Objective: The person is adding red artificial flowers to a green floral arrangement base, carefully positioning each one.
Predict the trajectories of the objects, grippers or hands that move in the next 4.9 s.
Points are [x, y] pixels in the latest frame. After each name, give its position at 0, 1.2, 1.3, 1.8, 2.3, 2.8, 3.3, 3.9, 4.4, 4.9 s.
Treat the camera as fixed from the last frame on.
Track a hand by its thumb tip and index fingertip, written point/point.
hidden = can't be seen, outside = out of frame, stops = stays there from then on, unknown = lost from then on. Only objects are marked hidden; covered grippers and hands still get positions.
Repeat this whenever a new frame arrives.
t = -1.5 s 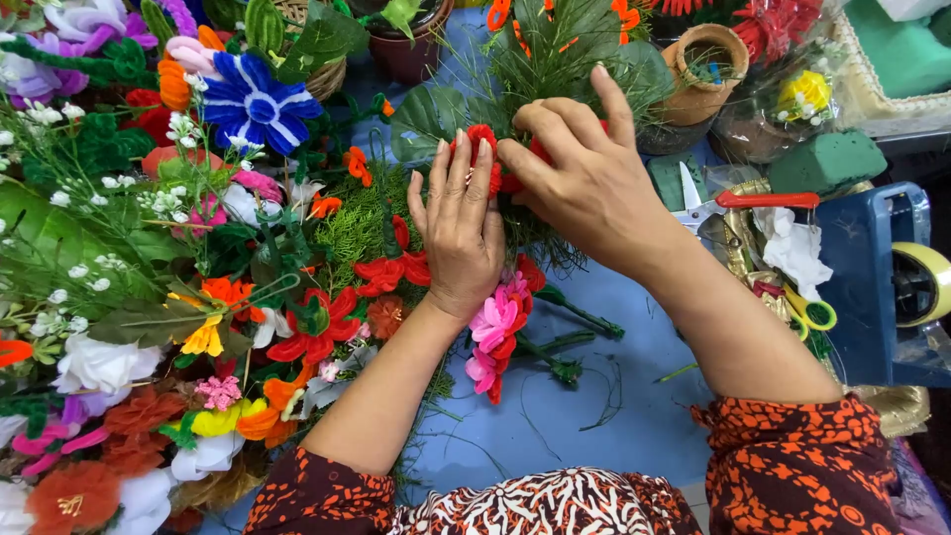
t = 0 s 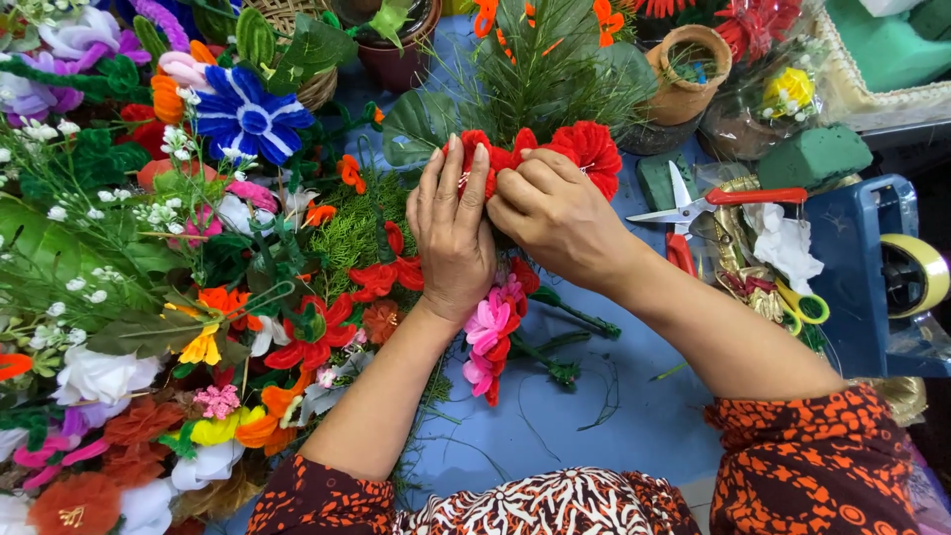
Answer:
small red flower with white stamens: [475, 163] [485, 199] stops
left hand: [475, 199]/[484, 153] [420, 183]/[386, 132] [397, 174]/[359, 136] [389, 161]/[395, 155] [403, 150]/[429, 172] [445, 178]/[461, 210] [454, 185]/[463, 182] [506, 223]/[448, 193] [502, 291]/[490, 219] [192, 77]/[102, 22]
right hand: [495, 201]/[494, 186] [590, 180]/[610, 117] [635, 153]/[647, 127] [586, 223]/[578, 197] [584, 199]/[579, 175] [596, 183]/[583, 162] [600, 180]/[595, 161] [547, 332]/[555, 290] [544, 354]/[539, 310] [542, 349]/[536, 299]

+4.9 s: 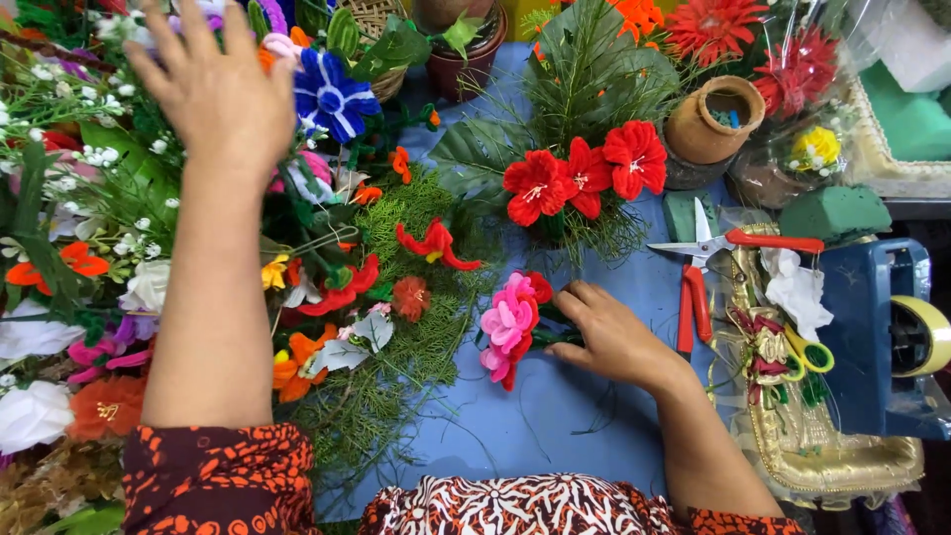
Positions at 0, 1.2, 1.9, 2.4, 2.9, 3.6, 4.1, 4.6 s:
large red flower with green stem: [243, 91] [243, 91] [243, 91] [225, 32] [245, 40] [276, 52] [273, 68] [278, 75]
left hand: [289, 53]/outside [224, 54]/outside [246, 110]/[246, 84] [205, 29]/[197, 23] unknown

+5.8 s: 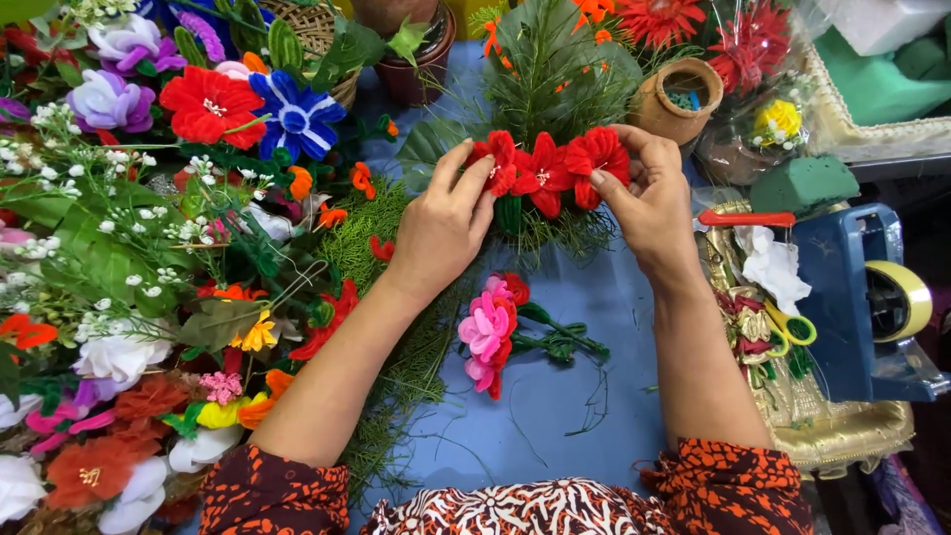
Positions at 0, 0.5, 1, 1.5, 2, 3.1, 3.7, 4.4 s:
small red flower with white stamens: [496, 163] [492, 143] [490, 150] [494, 141] [500, 132] [502, 133] stops
left hand: [485, 193]/[491, 160] [487, 170]/[489, 150] [495, 179]/[494, 149] [491, 166]/[495, 141] [488, 154]/[495, 130] [492, 152]/[499, 128] [514, 173]/[500, 132] [518, 179]/[509, 131]
right hand: [596, 173]/[620, 129] [595, 187]/[610, 139] [600, 171]/[617, 116] [543, 183]/[532, 161] [548, 189]/[531, 176] [546, 203]/[522, 192] [545, 204]/[523, 193] [571, 189]/[562, 156]

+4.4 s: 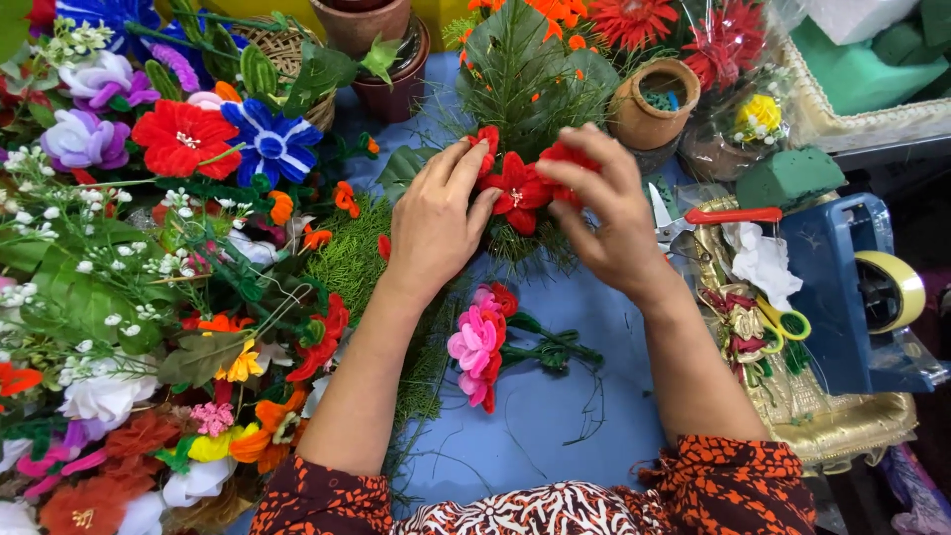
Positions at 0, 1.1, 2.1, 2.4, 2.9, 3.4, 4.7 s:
small red flower with white stamens: [483, 152] [469, 161] [474, 157] [472, 153] [468, 154] [467, 155] [458, 169]
left hand: [497, 191]/[485, 144] [476, 185]/[461, 142] [467, 184]/[467, 184] [462, 183]/[463, 184] [460, 191]/[461, 187] [454, 191]/[457, 184] [373, 201]/[346, 191]
right hand: [550, 199]/[537, 168] [568, 189]/[576, 133] [484, 195]/[496, 166] [491, 209]/[500, 190] [496, 205]/[498, 163] [512, 197]/[524, 161] [573, 216]/[572, 166]

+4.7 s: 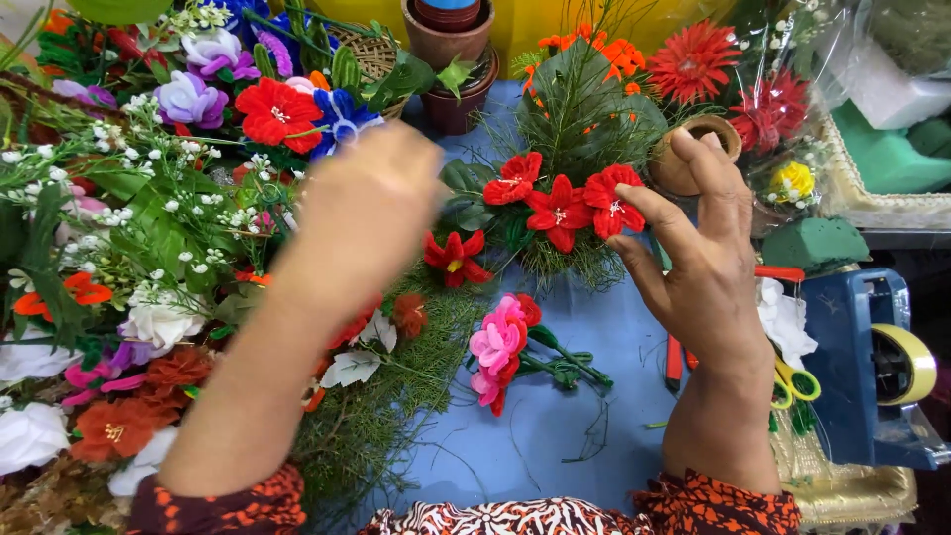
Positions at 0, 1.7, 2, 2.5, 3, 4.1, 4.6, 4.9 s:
left hand: [434, 193]/[414, 179] [36, 14]/[8, 3] [229, 46]/outside [190, 81]/[169, 25] [133, 118]/[151, 73] outside outside outside

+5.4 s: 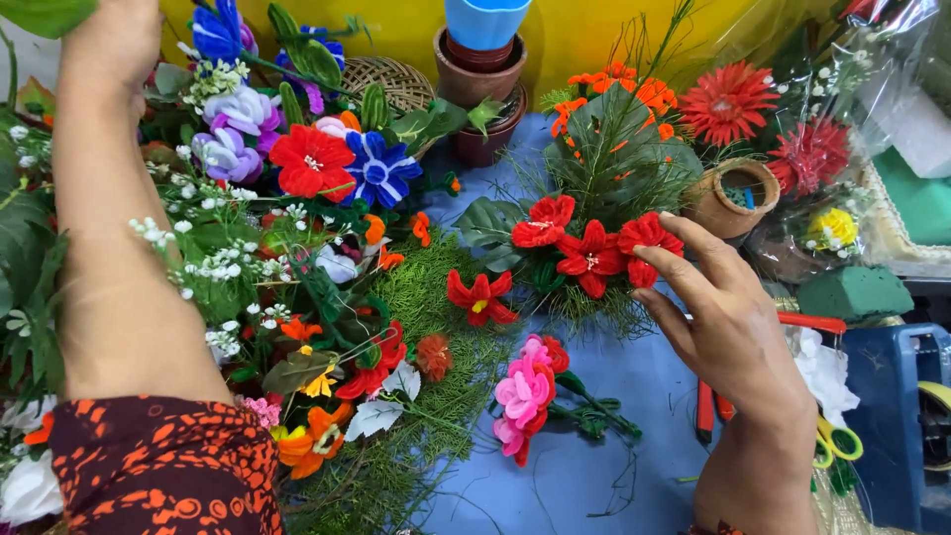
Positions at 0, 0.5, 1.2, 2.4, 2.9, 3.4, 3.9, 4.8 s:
right hand: [641, 291]/[640, 251] [654, 294]/[653, 250] [657, 305]/[654, 259] [555, 444]/[533, 400] outside/[370, 454] outside/[432, 533] [401, 520]/[371, 487] [403, 509]/[372, 493]

